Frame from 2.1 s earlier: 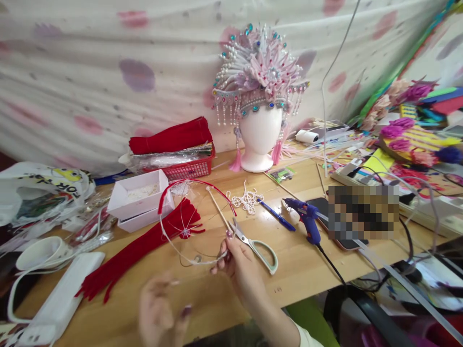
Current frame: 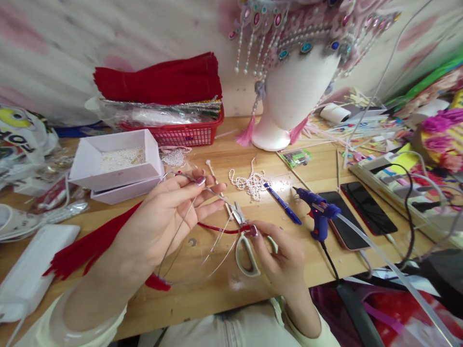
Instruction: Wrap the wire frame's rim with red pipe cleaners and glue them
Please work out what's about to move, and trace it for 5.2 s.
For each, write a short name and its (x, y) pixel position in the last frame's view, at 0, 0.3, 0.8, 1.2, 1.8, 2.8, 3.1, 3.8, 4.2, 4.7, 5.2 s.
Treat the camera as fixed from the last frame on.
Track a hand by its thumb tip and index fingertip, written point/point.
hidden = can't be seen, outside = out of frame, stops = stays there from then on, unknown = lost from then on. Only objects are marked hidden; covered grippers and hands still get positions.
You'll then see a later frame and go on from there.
round wire frame with red pipe cleaner trim: (199, 227) (203, 223) (200, 219) (200, 223) (195, 219) (197, 222) (203, 224) (205, 220) (217, 216) (225, 219) (229, 212)
left hand: (206, 184)/(203, 177) (210, 177)/(214, 172) (212, 172)/(217, 166) (212, 174)/(215, 172) (204, 175)/(208, 168) (209, 178)/(214, 172) (216, 181)/(222, 175) (143, 226)/(140, 213) (194, 217)/(205, 211) (212, 188)/(214, 186) (207, 184)/(219, 178)
right hand: (254, 232)/(246, 228) (252, 237)/(241, 231) (241, 237)/(236, 234) (246, 229)/(240, 230) (335, 194)/(320, 207) (264, 197)/(267, 178) (254, 202)/(245, 204) (233, 206)/(233, 220) (252, 180)/(246, 190) (325, 255)/(335, 268) (315, 207)/(313, 213)

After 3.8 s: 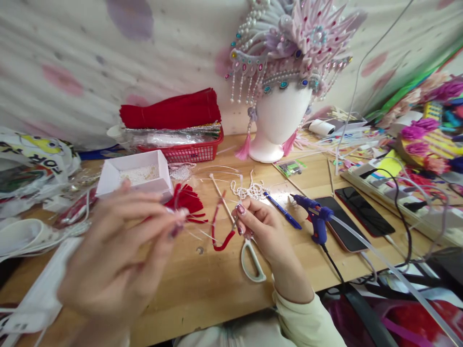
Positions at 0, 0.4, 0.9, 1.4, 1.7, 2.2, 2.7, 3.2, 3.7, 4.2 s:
round wire frame with red pipe cleaner trim: (213, 220) (223, 217) (230, 221) (232, 214) (234, 211) (227, 222) (228, 220) (222, 223) (223, 233) (220, 237)
blue hot glue gun: (316, 214) (316, 214) (316, 214) (321, 212) (342, 239) (297, 211) (300, 212) (296, 217) (285, 207) (275, 197)
left hand: (168, 222)/(173, 206) (203, 221)/(212, 215) (217, 195)/(219, 193) (213, 191)/(222, 186) (217, 200)/(234, 193) (219, 194)/(234, 190) (225, 204)/(249, 195) (217, 195)/(236, 193) (219, 197)/(235, 202) (218, 198)/(236, 201)
right hand: (235, 206)/(236, 220) (249, 184)/(245, 193) (323, 254)/(336, 268) (310, 210)/(310, 216) (339, 233)/(311, 232) (303, 200)/(271, 204) (312, 203)/(283, 226) (301, 208)/(277, 223) unknown

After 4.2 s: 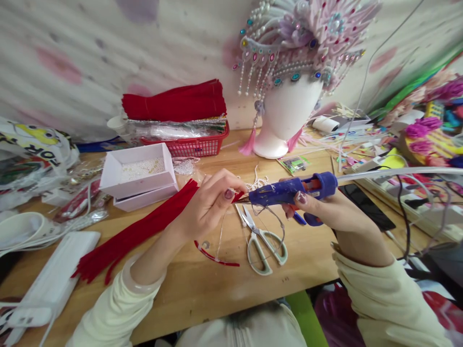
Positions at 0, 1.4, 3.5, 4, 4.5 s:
round wire frame with red pipe cleaner trim: (235, 231) (239, 234) (238, 243) (241, 242) (243, 240)
blue hot glue gun: (293, 192) (307, 193) (325, 189) (348, 201) (330, 209)
right hand: (289, 197)/(288, 214) (304, 198)/(305, 214) (313, 207)/(322, 213) (336, 190)/(329, 202) (323, 210)/(321, 212)

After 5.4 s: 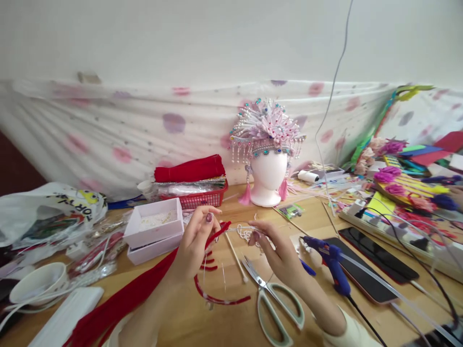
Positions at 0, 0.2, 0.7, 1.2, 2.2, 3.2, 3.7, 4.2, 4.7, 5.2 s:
round wire frame with red pipe cleaner trim: (231, 262) (229, 246) (233, 232) (234, 234) (238, 236) (239, 237) (241, 238) (239, 240) (228, 238) (226, 254)
left hand: (211, 212)/(219, 216) (203, 214)/(201, 199) (197, 224)/(208, 197) (201, 226)/(210, 201) (205, 229)/(213, 204) (205, 230)/(215, 204) (205, 232)/(215, 208) (205, 236)/(215, 211) (199, 214)/(206, 200) (204, 218)/(212, 207)
right hand: (258, 234)/(249, 225) (248, 204)/(243, 200) (248, 190)/(245, 197) (248, 192)/(244, 198) (247, 192)/(245, 200) (249, 194)/(245, 201) (250, 195)/(245, 201) (252, 200)/(245, 202) (238, 195)/(234, 194) (222, 201)/(224, 205)

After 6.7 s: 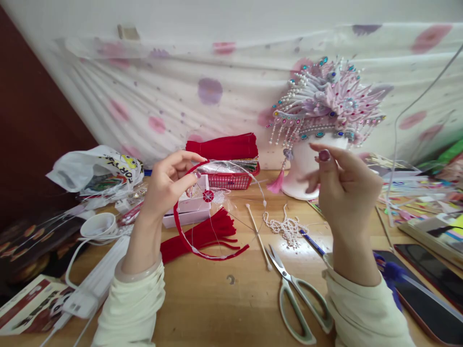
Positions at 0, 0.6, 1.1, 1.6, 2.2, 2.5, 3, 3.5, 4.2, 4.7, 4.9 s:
round wire frame with red pipe cleaner trim: (218, 209) (225, 212) (238, 224) (265, 242) (271, 238) (274, 238) (274, 238) (278, 241) (282, 241) stops
left hand: (201, 175)/(205, 163) (207, 179)/(215, 169) (211, 182)/(221, 168) (228, 197)/(243, 181) (229, 200)/(243, 190) (231, 200)/(244, 189) (230, 201)/(242, 188) (235, 201)/(244, 188) (235, 198)/(247, 192) (243, 204)/(253, 189) (244, 207)/(254, 192)
right hand: (312, 159)/(307, 143) (291, 165)/(288, 172) (294, 161)/(292, 179) (287, 191)/(277, 185) (295, 194)/(286, 187) (297, 194)/(287, 187) (296, 194)/(286, 187) (299, 192)/(289, 188) (302, 195)/(291, 188) (304, 193)/(294, 187) (307, 195)/(295, 189)

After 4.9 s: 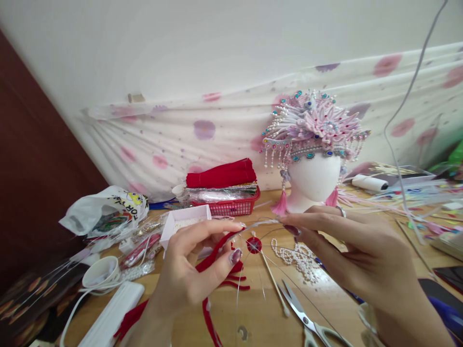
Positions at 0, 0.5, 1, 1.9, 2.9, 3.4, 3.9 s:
round wire frame with red pipe cleaner trim: (279, 288) (278, 287) (280, 287) (284, 285) (290, 260) (292, 267) (293, 268)
left hand: (236, 247)/(242, 232) (236, 241)/(240, 224) (237, 244)/(246, 230) (227, 235)/(234, 213) (216, 225)/(209, 211) (213, 219)/(207, 206) (211, 221)/(207, 206)

